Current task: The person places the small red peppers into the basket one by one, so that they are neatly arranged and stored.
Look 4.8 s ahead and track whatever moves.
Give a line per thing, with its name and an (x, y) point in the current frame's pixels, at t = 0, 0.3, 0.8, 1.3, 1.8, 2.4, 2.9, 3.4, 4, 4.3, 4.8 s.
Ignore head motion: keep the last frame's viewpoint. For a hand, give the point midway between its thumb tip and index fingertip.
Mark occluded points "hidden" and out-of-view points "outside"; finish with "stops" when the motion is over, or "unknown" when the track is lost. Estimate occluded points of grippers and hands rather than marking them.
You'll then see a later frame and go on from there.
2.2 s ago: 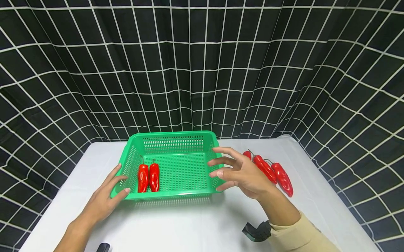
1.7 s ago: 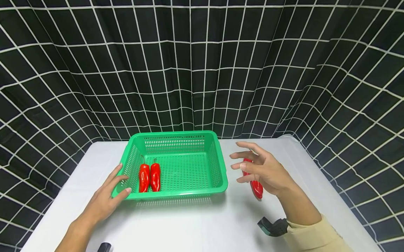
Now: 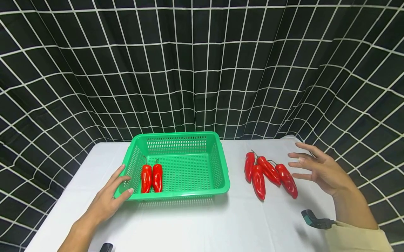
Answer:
small red pepper: (287, 180) (287, 180) (287, 180) (287, 180) (287, 180) (289, 179) (290, 178) (293, 177) (298, 173) (300, 171) (302, 171)
right hand: (299, 151) (304, 154) (304, 158) (297, 164) (292, 166) (288, 169) (291, 169) (294, 167) (302, 162) (305, 160) (306, 159)

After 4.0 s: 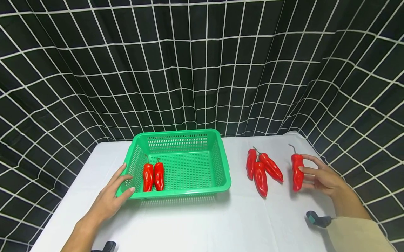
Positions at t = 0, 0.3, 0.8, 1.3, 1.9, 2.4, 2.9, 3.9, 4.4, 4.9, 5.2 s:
small red pepper: (297, 172) (298, 169) (297, 169) (293, 168) (282, 168) (270, 165) (252, 164) (216, 163) (205, 161) (194, 162) (189, 165)
right hand: (305, 159) (307, 157) (308, 156) (304, 154) (293, 153) (281, 151) (262, 150) (224, 149) (212, 148) (202, 151) (195, 153)

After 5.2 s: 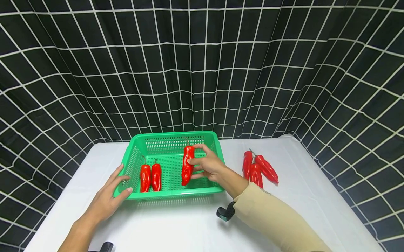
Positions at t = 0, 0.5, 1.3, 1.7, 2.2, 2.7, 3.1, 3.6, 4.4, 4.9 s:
small red pepper: (187, 165) (180, 169) (172, 173) (170, 174) stops
right hand: (193, 154) (184, 157) (175, 164) (173, 165) (174, 166) (175, 162) (173, 163) (174, 159) (182, 158) (193, 159)

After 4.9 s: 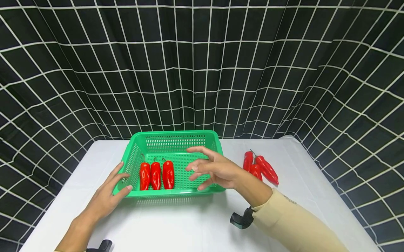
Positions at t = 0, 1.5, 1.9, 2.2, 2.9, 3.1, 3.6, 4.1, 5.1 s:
right hand: (194, 159) (240, 156) (254, 153) (262, 152) (270, 148) (271, 147) (273, 146) (275, 149) (267, 159)

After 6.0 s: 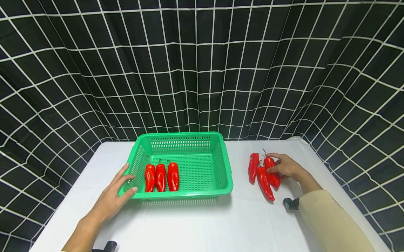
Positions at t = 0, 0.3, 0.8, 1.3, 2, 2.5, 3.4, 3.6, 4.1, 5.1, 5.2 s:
small red pepper: (272, 173) (274, 172) (276, 169) (276, 166) (269, 165) (261, 164) (242, 162) (236, 162) (224, 163) (200, 166) (199, 166)
right hand: (271, 164) (274, 164) (278, 157) (280, 152) (275, 150) (267, 148) (248, 145) (242, 145) (229, 147) (204, 152) (203, 152)

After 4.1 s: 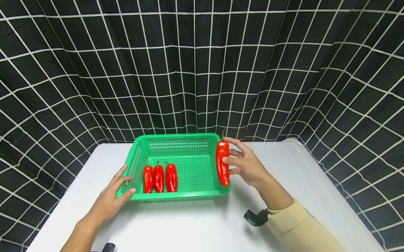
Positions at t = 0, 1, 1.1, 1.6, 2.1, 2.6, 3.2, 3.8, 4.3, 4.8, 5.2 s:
small red pepper: (222, 163) (199, 167) (197, 166) (190, 169) (186, 175) (182, 178) stops
right hand: (227, 148) (202, 153) (201, 153) (192, 157) (186, 165) (186, 169) (189, 165) (195, 159) (201, 158) (211, 157) (221, 158)

